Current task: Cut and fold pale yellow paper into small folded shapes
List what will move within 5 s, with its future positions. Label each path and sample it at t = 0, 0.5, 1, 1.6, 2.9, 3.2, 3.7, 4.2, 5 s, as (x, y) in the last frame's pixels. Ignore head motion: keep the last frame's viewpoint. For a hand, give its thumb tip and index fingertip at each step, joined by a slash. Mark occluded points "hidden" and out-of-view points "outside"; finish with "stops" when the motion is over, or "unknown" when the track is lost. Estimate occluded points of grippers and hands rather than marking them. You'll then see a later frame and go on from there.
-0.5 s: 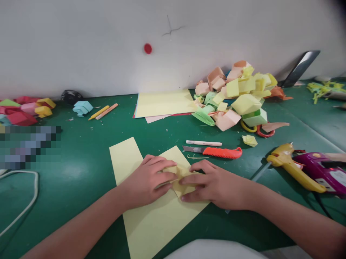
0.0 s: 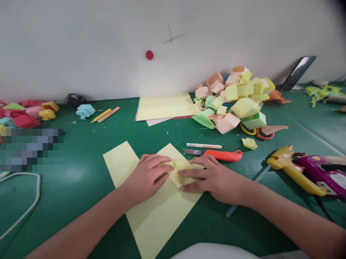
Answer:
small folded pale yellow paper: (179, 173) (177, 172) (177, 171) (178, 173) (178, 177) (178, 178) (181, 174) (183, 176) (186, 188)
left hand: (168, 172)/(172, 172) (150, 165)/(165, 167) (148, 161)/(161, 162) (160, 187)/(179, 169) (164, 185)/(173, 170) (165, 189)/(173, 169) (163, 186)/(175, 171) (168, 180)/(174, 173) (170, 181)/(168, 188)
right hand: (208, 181)/(182, 190) (207, 185)/(182, 190) (203, 188)/(181, 191) (202, 189)/(179, 191) (189, 189)/(174, 174) (186, 181)/(171, 167) (210, 173)/(196, 170) (205, 172)/(192, 168) (191, 180)/(198, 188)

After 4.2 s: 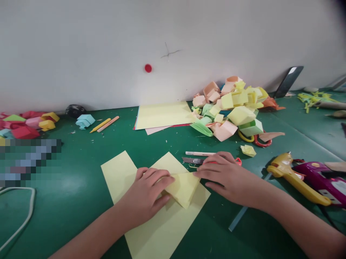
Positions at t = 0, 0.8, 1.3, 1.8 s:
small folded pale yellow paper: (183, 187) (187, 201) (192, 205) (191, 205)
left hand: (168, 192)/(174, 183) (170, 193)/(168, 200) (176, 199)/(168, 208) (175, 197)/(167, 208)
right hand: (206, 183)/(193, 178) (192, 192)/(200, 200) (191, 189)/(204, 198) (192, 188)/(206, 198)

